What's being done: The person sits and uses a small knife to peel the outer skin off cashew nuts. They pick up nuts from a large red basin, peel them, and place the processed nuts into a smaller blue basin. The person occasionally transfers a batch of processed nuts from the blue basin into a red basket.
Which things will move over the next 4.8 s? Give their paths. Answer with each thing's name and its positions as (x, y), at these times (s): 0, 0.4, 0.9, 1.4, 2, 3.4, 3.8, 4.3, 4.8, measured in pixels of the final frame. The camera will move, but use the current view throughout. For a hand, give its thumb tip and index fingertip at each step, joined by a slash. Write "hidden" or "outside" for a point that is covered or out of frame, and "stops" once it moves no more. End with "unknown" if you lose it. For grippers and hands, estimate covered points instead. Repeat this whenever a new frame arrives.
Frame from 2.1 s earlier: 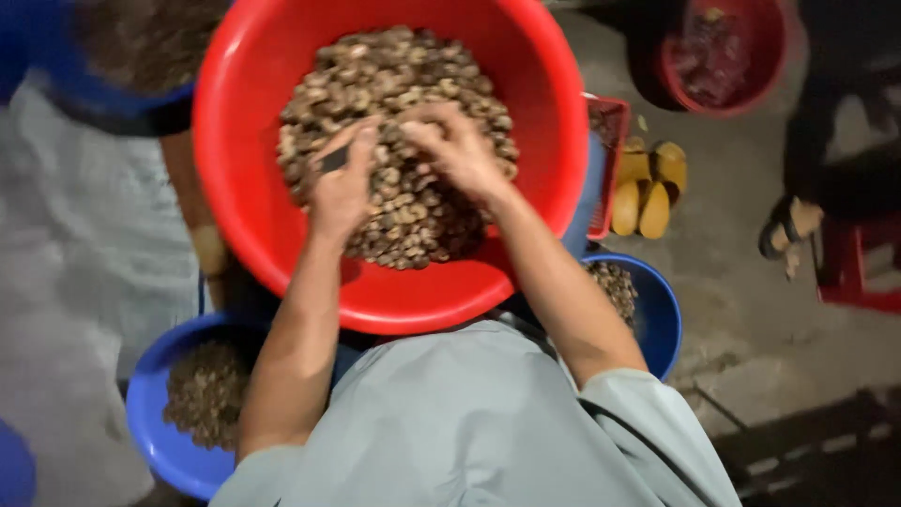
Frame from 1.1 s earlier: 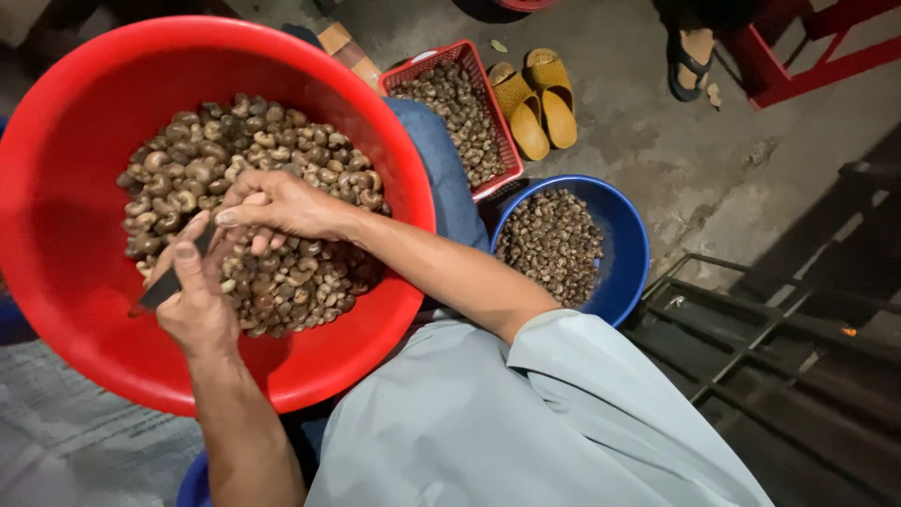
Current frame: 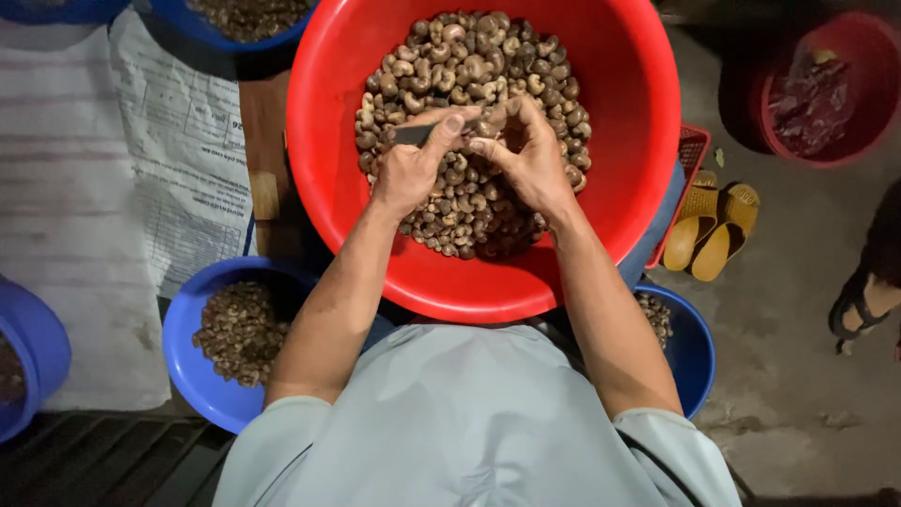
large red basin: (483, 127) (483, 127) (483, 127) (483, 127) (483, 127) (498, 112) (494, 111) (485, 117) (481, 110)
small dark knife: (418, 135) (423, 137) (423, 137) (416, 136) (392, 127) (346, 174) (357, 168) (345, 177) (336, 171)
red rectangular basket: (681, 176) (681, 176) (681, 176) (681, 176) (681, 176) (653, 179) (658, 161) (695, 115) (695, 115)
left hand: (457, 122)/(475, 112) (462, 126)/(480, 118) (463, 122)/(477, 116) (459, 120)/(471, 115) (428, 110)/(430, 106) (378, 146)/(360, 140) (382, 139)/(371, 132) (375, 143)/(362, 140) (365, 138)/(357, 133)
right hand: (472, 140)/(495, 125) (470, 141)/(492, 127) (471, 140)/(489, 118) (480, 137)/(498, 103) (718, 265)/(718, 267) (607, 242)/(605, 242) (615, 224)/(606, 227) (576, 234)/(590, 220) (575, 300)/(587, 273)

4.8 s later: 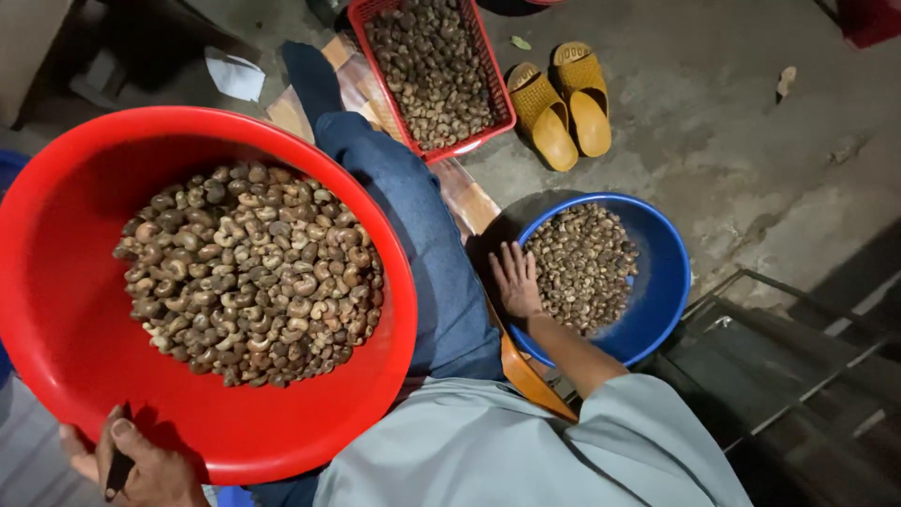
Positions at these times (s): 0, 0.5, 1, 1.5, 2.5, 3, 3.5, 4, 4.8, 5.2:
large red basin: (204, 296) (205, 294) (208, 290) (223, 296) (215, 321) (216, 320) (210, 324) (200, 325) stops
small dark knife: (120, 465) (122, 461) (126, 458) (114, 473) (137, 458) (137, 462) (136, 476) (123, 425) (142, 390) (138, 396)
dark blue basin: (597, 282) (609, 277) (716, 206) stops
cashew nut: hidden hidden hidden hidden hidden hidden hidden (196, 307) (184, 333) (177, 339)
left hand: (115, 423)/(125, 408) (119, 421)/(128, 405) (122, 418)/(127, 405) (107, 440)/(112, 420) (118, 446)/(109, 442) (118, 453)/(106, 446) (112, 458)/(111, 442) (119, 396)/(131, 368) (144, 363)/(154, 329) (139, 364)/(146, 340)
right hand: (499, 283)/(488, 255) (507, 314)/(496, 297) (613, 247)/(606, 223) (533, 239)/(538, 214) (299, 306)/(274, 271) (288, 309)/(262, 290) (274, 235)/(260, 216) (193, 306)/(184, 290) (180, 335)/(160, 313) (175, 343)/(165, 327)

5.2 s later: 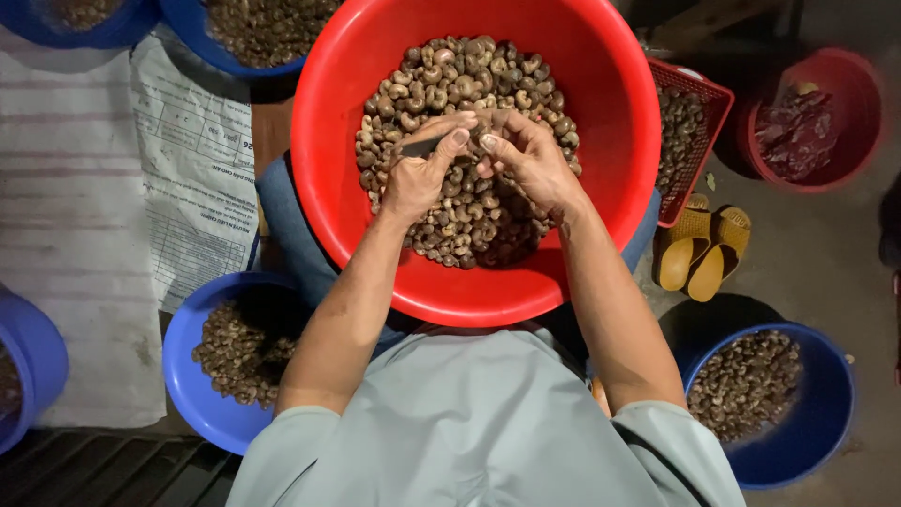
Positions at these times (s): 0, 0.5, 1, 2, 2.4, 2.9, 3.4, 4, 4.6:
small dark knife: (422, 146) (423, 147) (425, 149) (451, 160) (453, 153) (447, 153) (436, 149) (431, 149) (426, 150)
left hand: (460, 128)/(472, 117) (459, 127)/(471, 117) (461, 129)/(471, 122) (476, 153)/(479, 139) (474, 147)/(475, 129) (468, 145)/(468, 125) (466, 136)/(476, 128) stops
right hand: (483, 138)/(475, 122) (480, 137)/(471, 112) (485, 140)/(473, 118) (748, 289)/(752, 292) (757, 309)/(778, 308) (513, 156)/(501, 131) (486, 149)/(482, 129) (481, 146)/(474, 121) (484, 144)/(473, 128)

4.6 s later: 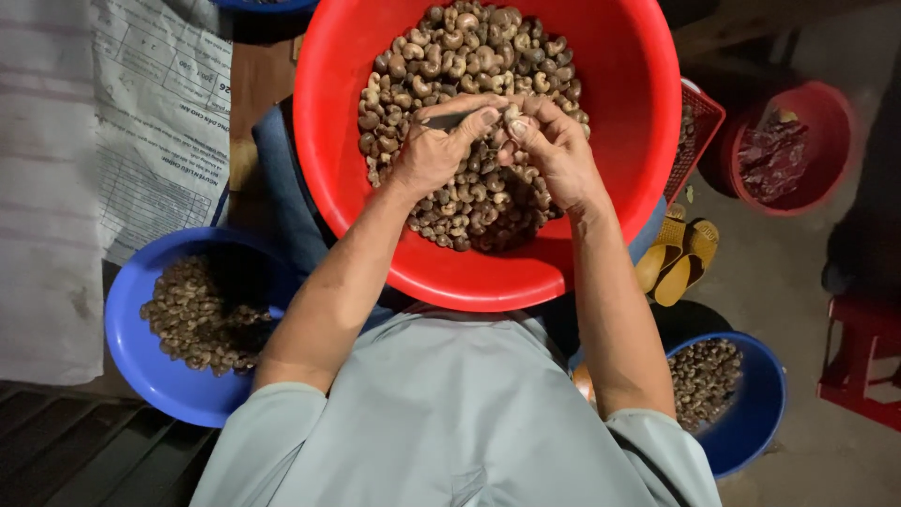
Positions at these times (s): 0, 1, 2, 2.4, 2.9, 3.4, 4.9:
small dark knife: (449, 121) (460, 128) (469, 136) (459, 125) (453, 127) (451, 122) (460, 124)
left hand: (493, 119)/(507, 107) (489, 122)/(493, 111) (493, 127)/(496, 113) (501, 116)/(509, 110) (496, 117)/(502, 112) (493, 109)/(502, 100) (483, 120)/(488, 103)
right hand: (513, 124)/(501, 105) (743, 351)/(743, 361) (513, 150)/(525, 147) (521, 120)/(509, 114) (520, 121)/(506, 106) (511, 122)/(500, 104) (738, 272)/(757, 265)

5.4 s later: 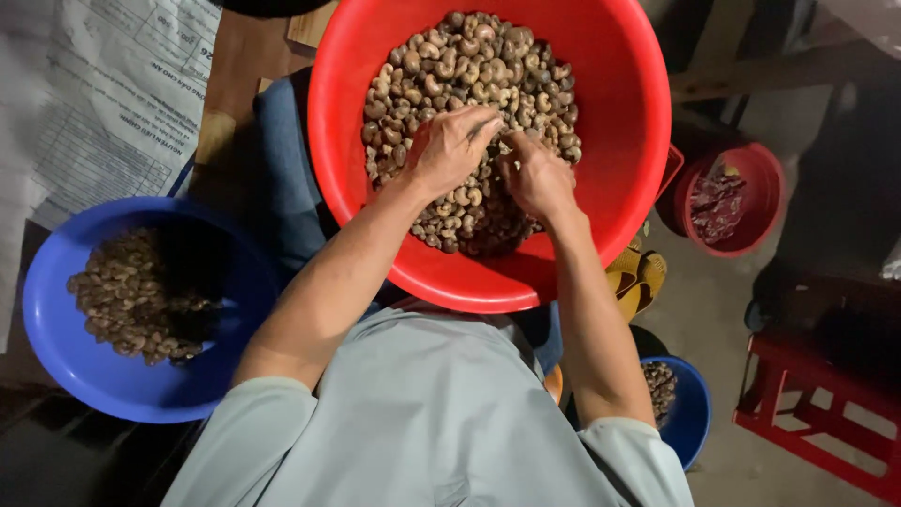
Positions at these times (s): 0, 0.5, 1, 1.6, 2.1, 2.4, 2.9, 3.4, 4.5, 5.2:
left hand: (496, 121)/(503, 119) (499, 126)/(505, 121) (513, 110)/(523, 106) (510, 109)/(519, 106) (508, 109)/(517, 109) (514, 108)/(520, 110) (514, 110)/(525, 111) (509, 119)/(519, 115) (495, 119)/(499, 112) (494, 123)/(500, 107)
right hand: (501, 162)/(502, 147) (491, 152)/(499, 141) (516, 127)/(511, 114) (517, 128)/(514, 120) (519, 126)/(517, 117) (516, 130)/(519, 120) (519, 129)/(520, 119) (523, 137)/(532, 131) (704, 340)/(718, 340) (480, 161)/(491, 145)

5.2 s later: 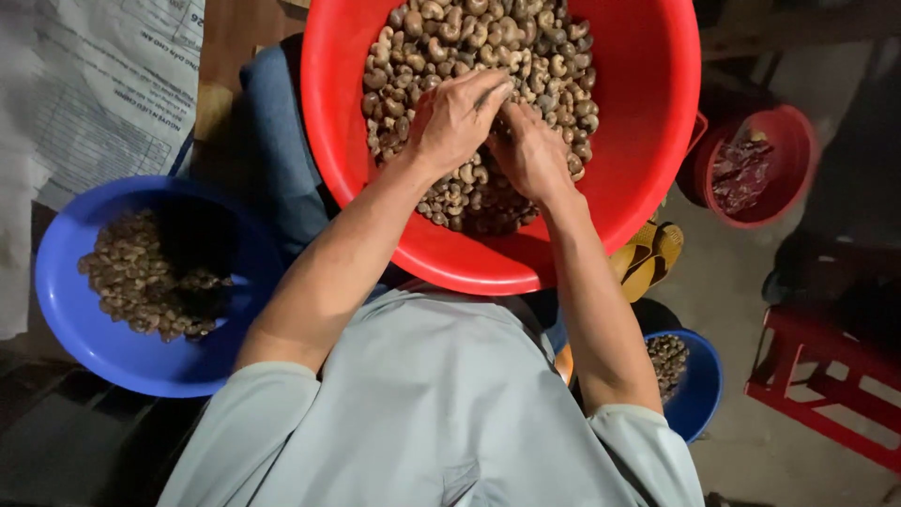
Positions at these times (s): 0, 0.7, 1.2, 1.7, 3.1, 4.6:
cashew nut: hidden (534, 93) (536, 98) (574, 89) hidden hidden
left hand: (503, 94)/(510, 75) (525, 93)/(537, 86) (525, 91)/(537, 85) (516, 85)/(525, 73) (516, 98)/(520, 88) (536, 102)/(550, 94)
right hand: (489, 136)/(500, 118) (522, 98)/(544, 95) (527, 100)/(544, 95) (567, 95)/(586, 91) (603, 171)/(606, 145) (549, 112)/(543, 100)

